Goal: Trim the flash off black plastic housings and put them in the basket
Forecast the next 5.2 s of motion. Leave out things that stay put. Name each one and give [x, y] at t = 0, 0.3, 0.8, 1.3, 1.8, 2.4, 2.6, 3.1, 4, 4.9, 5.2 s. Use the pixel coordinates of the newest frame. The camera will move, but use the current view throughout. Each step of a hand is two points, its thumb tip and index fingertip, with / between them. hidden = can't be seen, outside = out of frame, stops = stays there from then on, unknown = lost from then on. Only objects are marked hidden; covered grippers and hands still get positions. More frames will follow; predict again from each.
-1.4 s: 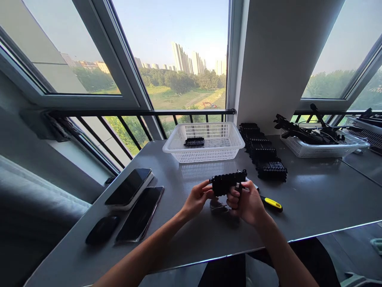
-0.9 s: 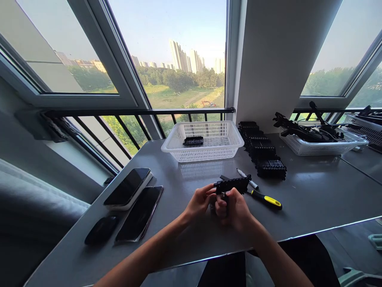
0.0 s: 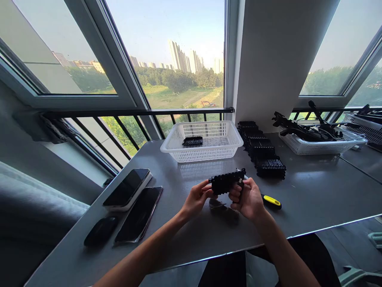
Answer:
black plastic housing: [227, 182] [227, 181] [230, 184] [221, 174] [223, 180] [223, 186] [220, 183] [226, 184] [227, 186] [212, 175] [214, 174]
blue lighter: [241, 189] [246, 183] [229, 198] [241, 184] [245, 182] [246, 184] [234, 190] [229, 198] [235, 192] [237, 186] [238, 184]
left hand: [215, 190]/[217, 184] [215, 190]/[217, 185] [217, 193]/[222, 186] [211, 185]/[211, 175] [218, 193]/[213, 178] [217, 190]/[217, 184] [215, 189]/[215, 183] [217, 197]/[218, 189] [218, 198]/[220, 190] [211, 185]/[208, 178] [209, 183]/[209, 176]
right hand: [242, 182]/[242, 190] [246, 179]/[246, 187] [229, 190]/[229, 199] [229, 184]/[236, 190] [232, 182]/[239, 183] [237, 181]/[241, 182] [232, 185]/[231, 197] [229, 192]/[227, 201] [237, 187]/[234, 196] [222, 189]/[229, 181] [223, 187]/[226, 183]

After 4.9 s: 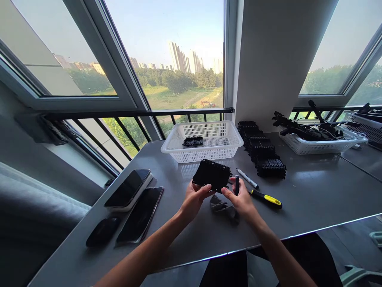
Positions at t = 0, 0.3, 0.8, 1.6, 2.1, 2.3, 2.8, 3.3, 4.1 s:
black plastic housing: [213, 175] [214, 174] [223, 177] [232, 184] [235, 187] [233, 185] [228, 183] [227, 182] [232, 185]
blue lighter: [237, 186] [238, 184] [250, 178] [224, 203] [226, 200] [228, 198] [242, 186] [250, 183] [225, 200]
left hand: [212, 185]/[208, 178] [210, 183]/[210, 176] [213, 184]/[218, 187] [218, 191]/[221, 192] [218, 193]/[223, 193] [218, 192]/[221, 192] [215, 189]/[219, 187] [214, 188]/[218, 185] [217, 192]/[220, 192]
right hand: [223, 189]/[230, 181] [223, 187]/[227, 183] [236, 179]/[239, 174] [225, 192]/[222, 206] [228, 194]/[227, 204] [230, 192]/[229, 202] [242, 183]/[241, 193] [249, 179]/[249, 188] [227, 190]/[225, 204]

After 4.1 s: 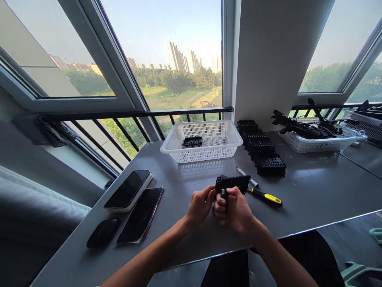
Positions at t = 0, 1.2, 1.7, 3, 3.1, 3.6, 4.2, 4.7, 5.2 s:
black plastic housing: [232, 184] [224, 186] [222, 183] [228, 184] [228, 184] [223, 181] [217, 187] [229, 173] [220, 169]
blue lighter: [225, 199] [240, 184] hidden [236, 196] [235, 196] [237, 194] [242, 182] [254, 179] [243, 187]
left hand: [217, 192]/[220, 191] [218, 188]/[219, 183] [218, 191]/[219, 185] [220, 196]/[223, 191] [220, 197]/[223, 191] [218, 192]/[219, 186] [214, 187]/[214, 179] [216, 185]/[215, 175] [212, 182]/[208, 177]
right hand: [227, 189]/[225, 203] [231, 187]/[237, 188] unknown

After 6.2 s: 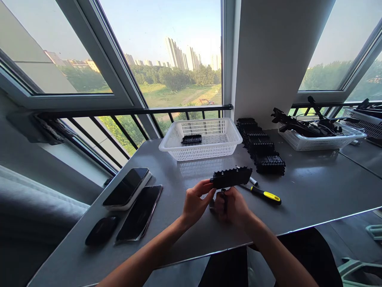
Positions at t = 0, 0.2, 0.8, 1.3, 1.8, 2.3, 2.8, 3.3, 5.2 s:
black plastic housing: [232, 177] [232, 177] [226, 172] [226, 173] [224, 172] [225, 177] [214, 173] [207, 167] [218, 178]
blue lighter: [225, 202] [226, 201] [234, 193] [239, 192] [240, 187] [248, 179] [244, 179] [224, 188] [229, 192]
left hand: [216, 190]/[215, 182] [217, 190]/[216, 183] [213, 185]/[212, 178] [213, 184]/[211, 177] [212, 183]/[210, 176] [215, 185]/[211, 183] [207, 178]/[200, 174] [204, 177]/[197, 174] [202, 182]/[205, 188]
right hand: [224, 192]/[225, 200] [224, 191]/[225, 199] [234, 181]/[233, 192] [238, 181]/[239, 189] [242, 174]/[239, 184] [233, 177]/[242, 183] [237, 176]/[235, 174] [231, 192]/[224, 185] unknown

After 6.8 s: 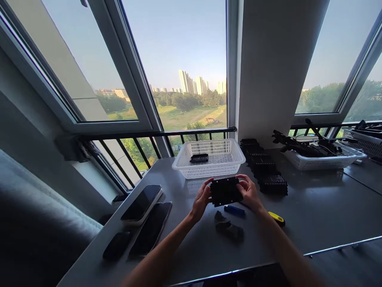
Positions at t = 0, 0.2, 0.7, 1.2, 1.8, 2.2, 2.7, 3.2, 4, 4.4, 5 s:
black plastic housing: [226, 191] [220, 194] [208, 189] [208, 189] [212, 193] [215, 200] [215, 200] [215, 196] [213, 194] stops
file with yellow-black handle: [273, 216] [273, 216] [238, 205] [242, 201] [221, 175] [215, 184] [217, 183] [224, 178] [222, 180] [222, 181] [220, 177]
left hand: [211, 188]/[213, 180] [216, 193]/[211, 183] [204, 189]/[199, 184] [203, 189]/[198, 184] [207, 192]/[204, 186] [213, 196]/[210, 191] [214, 196]/[210, 192] [210, 194]/[206, 190] [207, 192]/[203, 188] stops
right hand: [235, 185]/[235, 179] [235, 189]/[235, 184] [245, 206]/[246, 204] [241, 196]/[243, 200] [233, 177]/[229, 177] [221, 191]/[225, 191] [218, 194]/[226, 197] [225, 186]/[232, 191] stops

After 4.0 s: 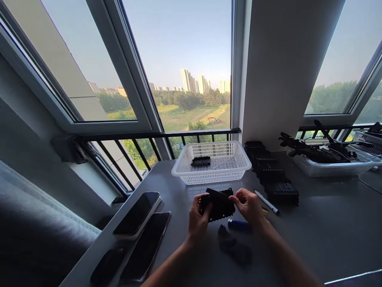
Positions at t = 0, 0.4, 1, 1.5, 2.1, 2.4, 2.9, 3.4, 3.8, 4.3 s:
black plastic housing: [217, 205] [217, 205] [216, 207] [216, 207] [216, 205] [215, 202] [217, 159] [217, 155] [218, 153] [221, 153]
file with yellow-black handle: [233, 200] [232, 201] [230, 200] [227, 201] [238, 192] [237, 190] [233, 144] [237, 143] [241, 144] [240, 145]
left hand: [211, 203]/[206, 197] [211, 203]/[206, 197] [210, 203]/[206, 199] [210, 203]/[206, 200] [209, 200]/[206, 197] [210, 197]/[206, 193] [211, 155]/[207, 151] [212, 151]/[208, 149] [214, 149]/[210, 146] [216, 149]/[212, 145]
right hand: [231, 197]/[237, 201] [230, 198]/[237, 202] [233, 196]/[240, 202] [229, 200]/[236, 206] [235, 193]/[241, 201] [234, 191]/[240, 200] [231, 151]/[238, 161] [235, 148]/[241, 157] [236, 147]/[243, 157] [237, 147]/[245, 157]

